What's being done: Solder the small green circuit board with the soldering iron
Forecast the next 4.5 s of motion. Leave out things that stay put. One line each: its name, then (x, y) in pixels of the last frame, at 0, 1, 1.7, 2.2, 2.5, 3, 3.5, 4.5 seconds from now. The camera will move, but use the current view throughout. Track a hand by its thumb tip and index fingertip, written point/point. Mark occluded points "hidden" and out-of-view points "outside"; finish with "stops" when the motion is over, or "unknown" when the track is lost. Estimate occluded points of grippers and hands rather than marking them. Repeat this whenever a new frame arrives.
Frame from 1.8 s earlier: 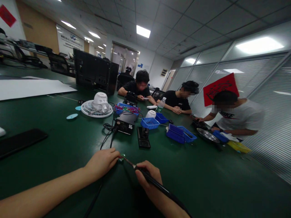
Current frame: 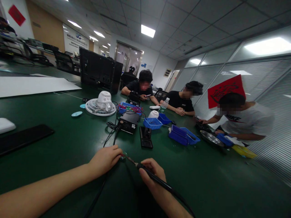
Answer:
black corded soldering iron: (151, 174) (152, 166) (151, 166) (150, 162) (150, 158) (150, 156) (151, 156) (149, 164)
left hand: (119, 155)/(121, 157) (120, 155)/(121, 156) (120, 154)/(120, 156) (120, 153)/(121, 155) stops
right hand: (140, 169)/(140, 167) (145, 160)/(143, 162) (142, 161)/(141, 162) (142, 156)/(140, 159) (142, 154)/(140, 158) (143, 151)/(141, 157) (143, 150)/(142, 155) (142, 158)/(140, 161)

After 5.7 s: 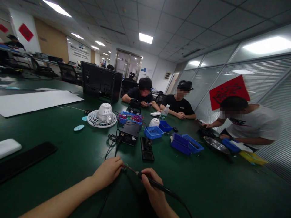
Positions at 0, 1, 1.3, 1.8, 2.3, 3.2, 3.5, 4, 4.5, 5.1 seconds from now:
black corded soldering iron: (149, 180) (149, 181) (149, 182) (150, 184) (149, 184) (149, 188) (149, 186) stops
right hand: (143, 174)/(141, 176) (143, 175)/(139, 176) (144, 176)/(139, 175) (144, 178)/(139, 178) stops

